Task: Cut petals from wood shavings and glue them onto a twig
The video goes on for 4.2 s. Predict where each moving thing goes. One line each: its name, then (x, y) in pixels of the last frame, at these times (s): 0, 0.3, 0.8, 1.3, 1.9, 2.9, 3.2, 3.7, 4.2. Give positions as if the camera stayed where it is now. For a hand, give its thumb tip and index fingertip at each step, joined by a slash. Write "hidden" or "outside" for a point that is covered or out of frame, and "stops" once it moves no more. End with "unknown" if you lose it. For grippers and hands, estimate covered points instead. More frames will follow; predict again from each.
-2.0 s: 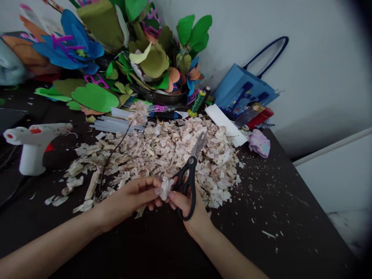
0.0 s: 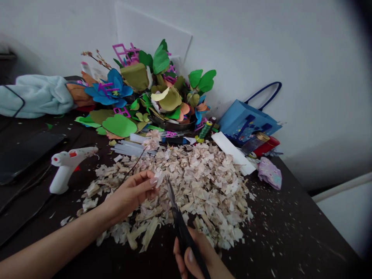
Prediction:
small pale wood shaving petal: (159, 178) (159, 178) (160, 181) (161, 183) (162, 186) (161, 183) stops
left hand: (157, 180)/(153, 182) (158, 181)/(155, 184) (160, 185)/(157, 187) (162, 186)/(158, 188) (162, 187)/(161, 190) (162, 187)/(159, 187) (162, 187)/(158, 188) (162, 186)/(158, 188) (161, 184)/(158, 187)
right hand: (183, 251)/(175, 253) (182, 255)/(175, 258) (181, 252)/(174, 256) (180, 249)/(176, 253) (181, 249)/(176, 256) (181, 248)/(178, 255) stops

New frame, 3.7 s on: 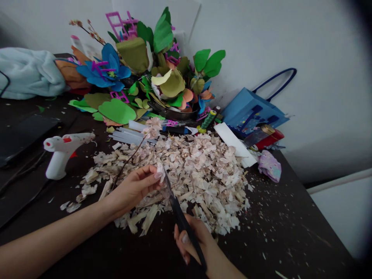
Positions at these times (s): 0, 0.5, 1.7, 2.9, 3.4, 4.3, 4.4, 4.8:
left hand: (162, 176)/(158, 177) (161, 173)/(158, 176) (158, 170)/(156, 175) (156, 168)/(157, 168) (157, 172)/(160, 166) stops
right hand: (178, 231)/(176, 239) (179, 233)/(177, 239) (179, 234)/(183, 238) (182, 235)/(184, 239) stops

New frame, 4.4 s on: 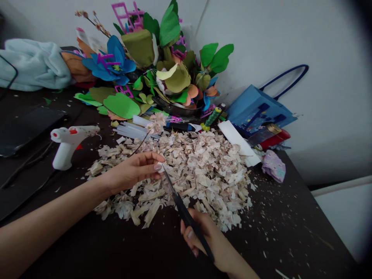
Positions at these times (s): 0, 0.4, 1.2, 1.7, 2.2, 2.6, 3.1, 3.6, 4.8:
small pale wood shaving petal: (161, 167) (161, 166) (162, 164) (162, 164) (160, 168) (159, 169) (158, 170) (157, 169) (152, 176)
left hand: (162, 167)/(163, 164) (161, 166)/(162, 162) (163, 167)/(160, 168) (161, 167)/(159, 167) (163, 171)/(161, 174) (162, 173)/(158, 176) (159, 173)/(157, 175) (161, 175)/(158, 177) (154, 184)/(154, 184)
right hand: (184, 231)/(186, 234) (182, 232)/(186, 236) (182, 228)/(186, 232) (181, 228)/(186, 233) (181, 231)/(184, 236) (181, 233)/(188, 236) (175, 234)/(186, 234) (176, 233)/(186, 235) (181, 241)/(185, 245)

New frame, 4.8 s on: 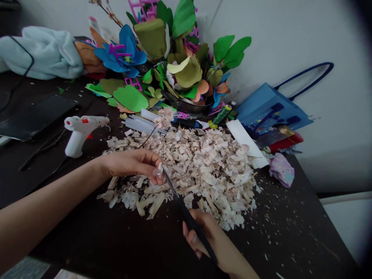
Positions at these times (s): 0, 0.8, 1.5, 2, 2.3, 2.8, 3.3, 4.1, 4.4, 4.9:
black-handled scissors: (181, 204) (181, 214) (186, 208) (192, 181) (203, 187) stops
small pale wood shaving petal: (160, 170) (153, 181) (152, 181) (165, 165) (174, 161) (167, 162) (160, 161) (154, 160) (153, 159) (153, 163)
left hand: (162, 177)/(161, 178) (153, 190)/(155, 190) (153, 188)/(153, 189) (167, 166)/(165, 169) (176, 162)/(173, 168) (168, 162)/(168, 168) (162, 161)/(161, 162) (152, 160)/(154, 166) (153, 157)/(152, 166) (151, 164)/(153, 167)
right hand: (185, 235)/(187, 239) (182, 251)/(190, 242) (184, 232)/(194, 232) (200, 199)/(198, 192) (189, 183)/(188, 175) (172, 158)/(174, 167) (162, 160)/(165, 166) (156, 158)/(159, 162) (155, 158)/(158, 164) (154, 160)/(157, 165)

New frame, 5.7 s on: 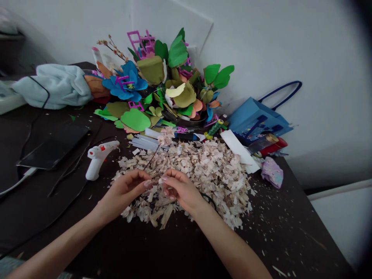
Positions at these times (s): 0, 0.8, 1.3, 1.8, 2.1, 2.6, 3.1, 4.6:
black-handled scissors: (207, 200) (207, 200) (207, 200) (195, 193) (201, 196) (197, 219) (197, 222) (195, 199)
small pale wood shaving petal: (161, 181) (166, 186) (165, 187) (171, 188) (170, 189) (169, 191) (170, 191) (170, 188)
left hand: (152, 182)/(152, 182) (168, 187)/(165, 185) (168, 185)/(163, 188) (171, 186)/(168, 185) (171, 185)/(170, 183) (171, 192)/(175, 177) (173, 192)/(176, 178) (171, 185)/(172, 181)
right hand: (161, 178)/(164, 182) (168, 183)/(169, 186) (193, 195)/(191, 195) (201, 206)/(202, 202) (205, 211)/(205, 208) (216, 254)/(200, 248) (206, 254)/(202, 251) (205, 212)/(203, 207)

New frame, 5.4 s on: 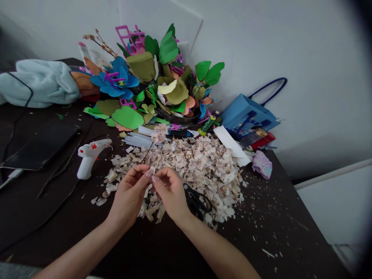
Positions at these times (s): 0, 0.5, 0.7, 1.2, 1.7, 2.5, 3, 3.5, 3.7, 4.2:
small pale wood shaving petal: (152, 172) (152, 174) (152, 173) (154, 179) (167, 180) (173, 179) (172, 180) (171, 181) (170, 181) (153, 177)
left hand: (153, 172)/(148, 169) (152, 173)/(149, 170) (152, 173)/(148, 171) (151, 169)/(155, 172) (153, 174)/(151, 178) (146, 189)/(146, 191) (147, 191)/(147, 191) (146, 192)/(145, 192) (147, 193)/(145, 193) (154, 174)/(151, 175)
right hand: (153, 177)/(156, 181) (155, 178)/(157, 181) (154, 179)/(156, 182) (157, 185)/(159, 185) (166, 180)/(168, 183) (173, 180)/(173, 183) (172, 180)/(173, 184) (171, 181)/(171, 185) (171, 182)/(171, 186) (154, 179)/(157, 180)

